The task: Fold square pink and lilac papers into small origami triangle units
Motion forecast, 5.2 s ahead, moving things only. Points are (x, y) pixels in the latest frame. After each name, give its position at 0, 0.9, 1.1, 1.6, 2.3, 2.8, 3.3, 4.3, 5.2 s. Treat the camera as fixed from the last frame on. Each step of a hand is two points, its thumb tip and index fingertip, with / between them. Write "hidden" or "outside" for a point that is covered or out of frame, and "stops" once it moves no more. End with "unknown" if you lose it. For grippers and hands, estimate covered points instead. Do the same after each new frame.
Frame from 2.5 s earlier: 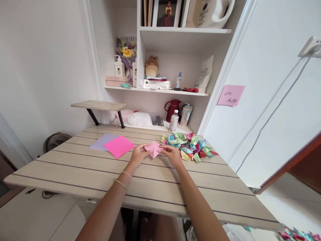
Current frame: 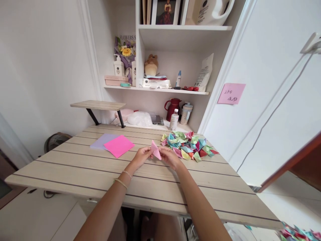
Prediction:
light pink folded paper: (156, 151) (152, 155) (153, 154) (153, 156) (152, 150) (151, 155) (152, 157) (155, 155) (157, 151)
left hand: (154, 152)/(156, 152) (152, 149)/(151, 152) (151, 148)/(153, 149) (152, 150)/(152, 150) (150, 147)/(154, 149) (152, 148)/(154, 149) (154, 150)/(155, 152) (158, 160)/(157, 149) (155, 152)/(152, 149)
right hand: (160, 150)/(156, 152) (155, 156)/(155, 158) (157, 154)/(156, 155) (157, 154)/(156, 157) (157, 151)/(155, 149) (155, 152)/(152, 151) (156, 155)/(153, 150) (159, 155)/(156, 155) (159, 153)/(156, 152)

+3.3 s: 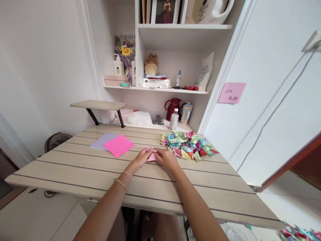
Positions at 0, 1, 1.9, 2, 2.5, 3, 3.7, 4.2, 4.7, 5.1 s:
light pink folded paper: (151, 157) (154, 155) (157, 151) (157, 152) (157, 152) (155, 148) (154, 151) (155, 149) (155, 150) (154, 153)
left hand: (153, 150)/(155, 151) (158, 160)/(157, 149) (154, 152)/(152, 149) (154, 152)/(151, 149) (156, 156)/(156, 152) (153, 151)/(153, 149) (152, 149)/(151, 147) (154, 152)/(153, 148) (153, 150)/(153, 148) (153, 149)/(154, 150)
right hand: (156, 154)/(153, 150) (159, 155)/(156, 155) (159, 153)/(156, 152) (158, 153)/(156, 154) (159, 153)/(155, 154) (158, 152)/(157, 148) (159, 149)/(159, 147) (160, 150)/(160, 146) (158, 153)/(157, 149) (159, 152)/(157, 154)

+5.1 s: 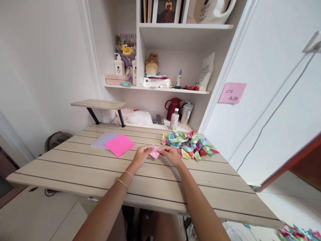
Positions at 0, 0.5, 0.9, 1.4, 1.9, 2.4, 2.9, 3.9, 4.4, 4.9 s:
right hand: (159, 151)/(158, 153) (161, 149)/(160, 152) (161, 149)/(161, 148) (157, 154)/(158, 152) (158, 154)/(158, 146) (158, 154)/(157, 149) (159, 153)/(157, 153) (158, 151)/(155, 151) (158, 154)/(157, 152) (159, 153)/(155, 149)

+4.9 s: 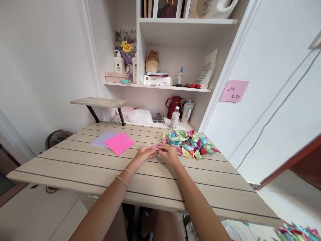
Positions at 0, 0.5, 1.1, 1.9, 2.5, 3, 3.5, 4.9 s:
light pink folded paper: (155, 148) (155, 151) (155, 153) (153, 154) (152, 154) (151, 155) (156, 148) (153, 147)
right hand: (159, 151)/(155, 148) (159, 151)/(157, 148) (158, 151)/(158, 151) (157, 152)/(156, 152) (157, 153)/(156, 153) (155, 155)/(154, 156) (159, 150)/(160, 150) (156, 151)/(156, 145)

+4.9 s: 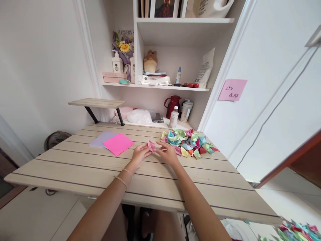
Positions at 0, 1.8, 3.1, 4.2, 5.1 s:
hot pink paper sheet: (118, 144) hidden (148, 147) (152, 144) (158, 139)
right hand: (155, 151)/(155, 145) (166, 144)/(167, 139) (162, 152)/(155, 146) (156, 153)/(156, 148) (159, 149)/(159, 146)

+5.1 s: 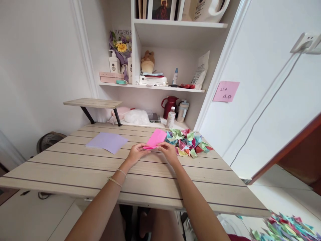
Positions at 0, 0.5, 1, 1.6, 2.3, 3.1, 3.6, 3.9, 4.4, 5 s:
hot pink paper sheet: (155, 139) (156, 139) (154, 143) (153, 144) (155, 141) (148, 151) (152, 144) (153, 143) (152, 148) (153, 149)
left hand: (150, 152)/(149, 146) (150, 149)/(150, 149) (150, 152)/(150, 148) (152, 152)/(153, 154) (153, 153)/(153, 154) (149, 148)/(146, 142) (150, 150)/(147, 148) (150, 151)/(148, 147) (152, 148)/(152, 146) (152, 149)/(151, 144)
right hand: (157, 149)/(157, 146) (158, 147)/(159, 146) (156, 149)/(162, 142) (156, 148)/(158, 145) (160, 144)/(157, 148) (154, 156)/(152, 151) (157, 150)/(156, 145) (157, 148)/(157, 145) (157, 148)/(156, 148) (155, 147)/(158, 142)

